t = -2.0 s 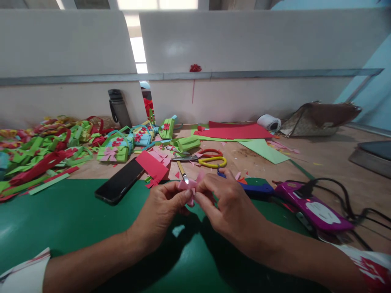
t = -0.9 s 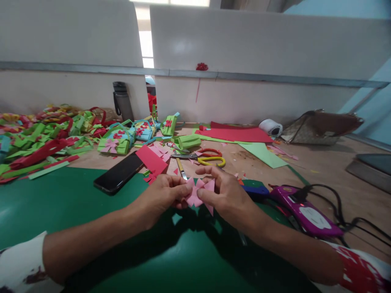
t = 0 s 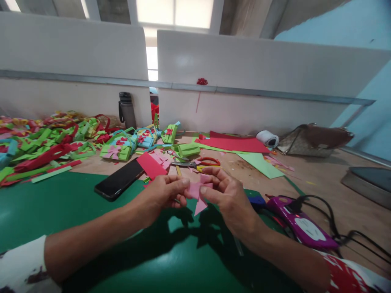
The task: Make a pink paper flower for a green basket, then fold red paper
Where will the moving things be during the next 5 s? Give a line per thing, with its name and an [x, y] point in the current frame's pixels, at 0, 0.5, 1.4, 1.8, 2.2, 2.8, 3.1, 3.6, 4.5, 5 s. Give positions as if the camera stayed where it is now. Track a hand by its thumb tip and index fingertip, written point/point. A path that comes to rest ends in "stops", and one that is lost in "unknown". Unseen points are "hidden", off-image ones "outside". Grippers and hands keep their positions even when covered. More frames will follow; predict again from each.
pink paper flower: [197, 190] [197, 190] [198, 188] [197, 188] [199, 185] [198, 187] [197, 188] [193, 189] [195, 194] [192, 183]
left hand: [196, 183]/[193, 191] [205, 192]/[198, 196] [202, 193]/[194, 202] [202, 191]/[196, 196] [199, 186]/[196, 187] [197, 188]/[195, 189] [204, 195]/[198, 190] [201, 189]/[197, 186] [202, 198]/[202, 195] [202, 192]/[199, 190]
right hand: [199, 190]/[201, 173] [198, 186]/[202, 172] [200, 188]/[201, 173] [200, 188]/[202, 173] [201, 177]/[199, 169] [204, 176]/[206, 165] [203, 181]/[206, 169] [209, 169]/[206, 170] [196, 192]/[199, 196] [197, 185]/[199, 187]

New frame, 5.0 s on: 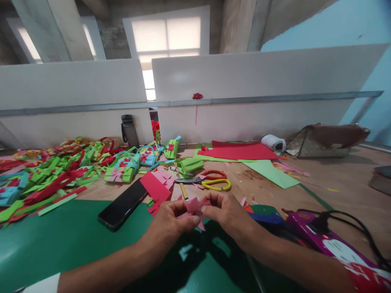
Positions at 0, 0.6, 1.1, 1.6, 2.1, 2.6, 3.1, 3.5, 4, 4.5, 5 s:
pink paper flower: [194, 207] [200, 239] [200, 242] [201, 231] [204, 198] [205, 202] [201, 209] [200, 220] [194, 236] [193, 237] [196, 238]
green paper basket: [191, 165] [191, 165] [192, 165] [194, 163] [195, 171] [195, 172] [191, 192] [184, 199] [179, 219] [186, 218] [187, 220]
right hand: [201, 209]/[203, 211] [206, 238]/[208, 236] [207, 242]/[206, 239] [210, 230]/[207, 229] [209, 198]/[208, 193] [215, 198]/[212, 202] [213, 204]/[208, 209] [210, 212]/[207, 219] [206, 227]/[199, 234] [204, 227]/[201, 236] [211, 230]/[204, 237]

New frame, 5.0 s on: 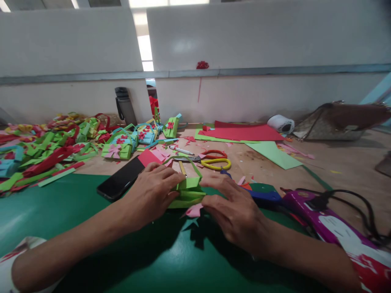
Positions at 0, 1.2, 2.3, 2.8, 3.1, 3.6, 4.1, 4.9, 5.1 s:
pink paper flower: [194, 211] [188, 222] [188, 221] [188, 219] [188, 219] [188, 219] [189, 218] [192, 219] [192, 220]
green paper basket: [186, 194] [180, 194] [179, 194] [180, 196] [180, 197] [183, 199] [184, 199] [184, 202] [183, 204]
left hand: [177, 189]/[184, 182] [159, 185]/[185, 180] [163, 183]/[175, 188] [154, 191]/[173, 196] [166, 204]/[172, 201] [180, 196]/[179, 187] [179, 193]/[184, 187] [180, 195]/[187, 191] [180, 193]/[185, 193]
right hand: [209, 204]/[202, 210] [200, 214]/[197, 220] [199, 212]/[198, 217] [201, 211]/[199, 216] [200, 210]/[199, 216] [200, 210]/[198, 217] [202, 209]/[199, 215] stops

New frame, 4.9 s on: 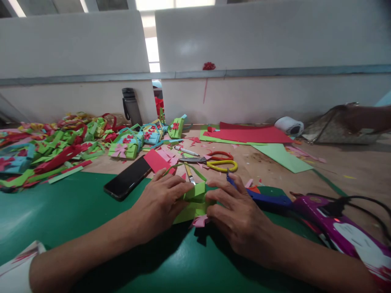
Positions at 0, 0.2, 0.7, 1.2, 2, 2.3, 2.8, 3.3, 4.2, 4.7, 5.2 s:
pink paper flower: [199, 221] [200, 223] [200, 223] [194, 232] [201, 221] [202, 218] [199, 234] [199, 234] [202, 241] [201, 239] [200, 232]
green paper basket: [191, 203] [190, 206] [189, 206] [187, 210] [188, 210] [188, 217] [187, 221] [187, 220] [199, 203] stops
left hand: [187, 196]/[194, 192] [187, 194]/[192, 194] [180, 196]/[195, 195] [181, 195]/[199, 194] [180, 197]/[195, 204] [178, 202]/[195, 203] [184, 202]/[189, 197] [185, 208]/[195, 194] [193, 199]/[205, 193] [191, 200]/[199, 200] [197, 201]/[195, 200]
right hand: [212, 211]/[209, 220] [211, 212]/[209, 220] [213, 214]/[209, 221] [205, 223]/[202, 232] [212, 215]/[210, 219] [213, 210]/[211, 216] [211, 223]/[209, 231] [211, 229]/[208, 235] [214, 234]/[214, 242] [215, 231]/[211, 240] [219, 227]/[210, 234]

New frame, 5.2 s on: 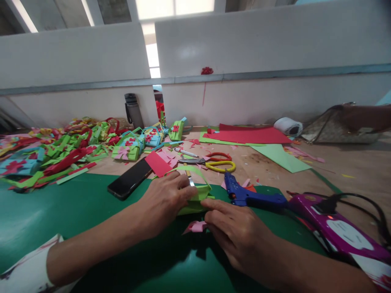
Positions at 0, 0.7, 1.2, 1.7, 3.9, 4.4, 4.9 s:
pink paper flower: [196, 227] [197, 223] [197, 224] [198, 223] [197, 232] [197, 239] [202, 215]
green paper basket: [195, 199] [196, 199] [185, 201] [187, 203] [191, 203] [185, 202] [180, 200]
left hand: [194, 198]/[193, 198] [194, 214]/[196, 212] [169, 209]/[170, 183] [175, 213]/[179, 199] unknown
right hand: [213, 222]/[206, 229] [213, 220]/[210, 230] [215, 221]/[210, 231] [215, 220]/[209, 228] [217, 227]/[206, 229] [218, 233]/[206, 238] [217, 212]/[213, 217]

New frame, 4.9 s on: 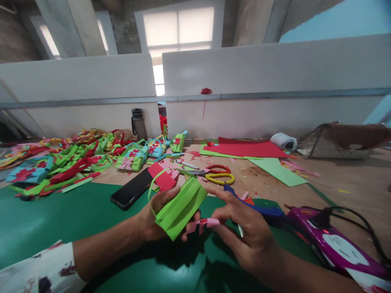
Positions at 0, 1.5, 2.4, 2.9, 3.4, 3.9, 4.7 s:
pink paper flower: [202, 225] [203, 233] stops
green paper basket: [181, 209] [176, 212] [196, 227] [197, 233] [188, 233] [197, 220] [199, 196]
left hand: [181, 187]/[201, 205] [179, 187]/[195, 211] [186, 244]/[200, 217] [191, 248]/[207, 221] [199, 229]/[208, 227] [204, 196]/[216, 222] [210, 188]/[207, 188]
right hand: [216, 221]/[211, 226] [209, 213]/[211, 213] [216, 208]/[209, 212] [211, 213]/[211, 224] [207, 247]/[195, 204] [210, 197]/[201, 187] [204, 209]/[203, 185]

